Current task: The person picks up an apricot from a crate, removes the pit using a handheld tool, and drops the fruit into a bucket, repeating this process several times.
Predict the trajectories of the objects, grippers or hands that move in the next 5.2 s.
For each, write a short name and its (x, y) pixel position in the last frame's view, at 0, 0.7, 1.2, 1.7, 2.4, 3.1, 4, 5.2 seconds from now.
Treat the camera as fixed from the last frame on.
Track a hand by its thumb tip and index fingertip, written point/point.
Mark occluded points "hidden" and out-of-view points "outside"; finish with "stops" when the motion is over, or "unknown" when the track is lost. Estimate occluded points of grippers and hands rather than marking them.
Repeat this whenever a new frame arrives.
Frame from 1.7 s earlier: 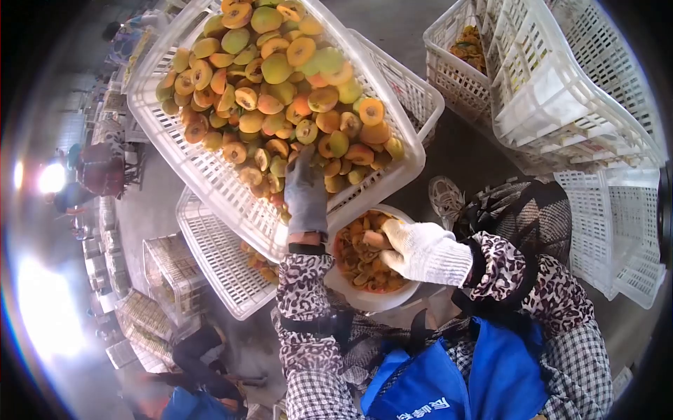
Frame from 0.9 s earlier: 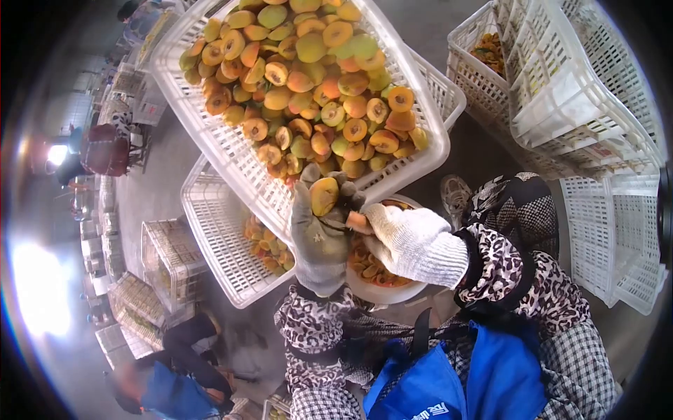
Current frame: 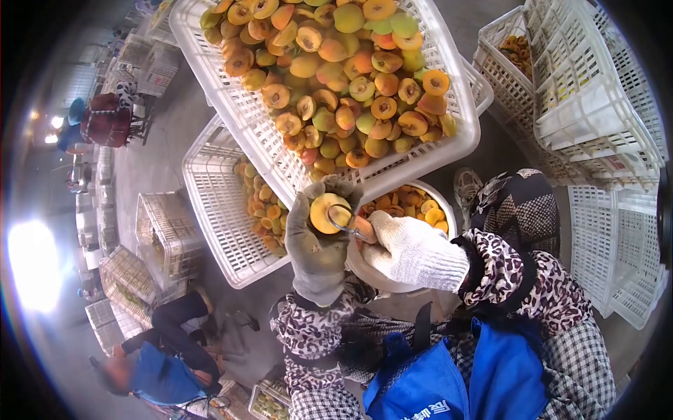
pitting tool with wooden handle: (357, 226) (363, 236) (366, 234) (362, 246) (432, 240) (397, 205) (375, 232) (414, 256)
yellow-green apricot half: (329, 213) (345, 224) (346, 215) (342, 222) hidden hidden hidden hidden
yellow-orange apricot half: (288, 124) (288, 124) (288, 124) (288, 124) (288, 124) (378, 179) (352, 217) (261, 213)
left hand: (301, 202)/(318, 186) (326, 189)/(332, 184) (312, 184)/(341, 199) (316, 186)/(343, 203) (288, 120)/(279, 105) (339, 153)/(377, 148) (380, 203)/(346, 176) (260, 203)/(245, 196)
right hand: (365, 253)/(377, 237) (384, 256)/(384, 244) (372, 261)/(366, 254) (375, 276)/(385, 283) (446, 238)/(447, 231) (408, 232)/(417, 212) (381, 254)/(389, 250) (425, 269)/(427, 256)

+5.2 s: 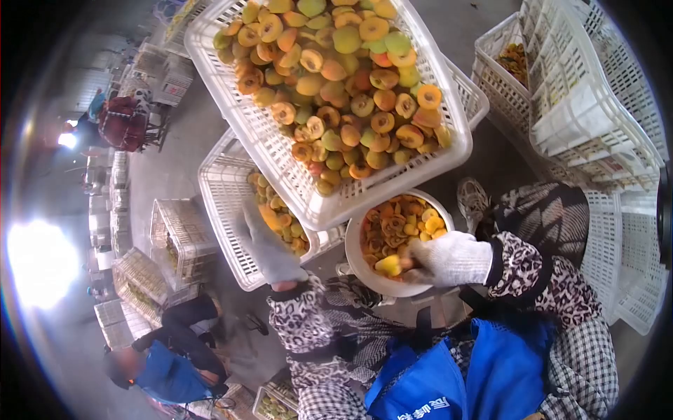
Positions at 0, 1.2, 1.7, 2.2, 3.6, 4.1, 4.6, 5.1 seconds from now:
pitting tool with wooden handle: (408, 259) (398, 165) (340, 227) (345, 234) (414, 220) (374, 220) (355, 230) (359, 235)
orange apricot half: hidden (374, 192) (305, 222) (320, 224) hidden hidden hidden hidden
orange apricot half: hidden hidden hidden hidden hidden (353, 193) (331, 223) (341, 222)
left hand: (268, 208)/(255, 202) (386, 211)/(375, 171) (271, 215)/(297, 193) (283, 206)/(322, 197) (357, 129)/(349, 113) (326, 198)/(343, 162) (327, 219)/(339, 201) (310, 192)/(350, 201)
right hand: (418, 271)/(420, 260) (391, 188)/(381, 185) (354, 246)/(358, 223) (357, 254)/(363, 240) (434, 228)/(438, 221) (387, 239)/(399, 225) (369, 248)/(377, 226) (371, 252)/(375, 243)

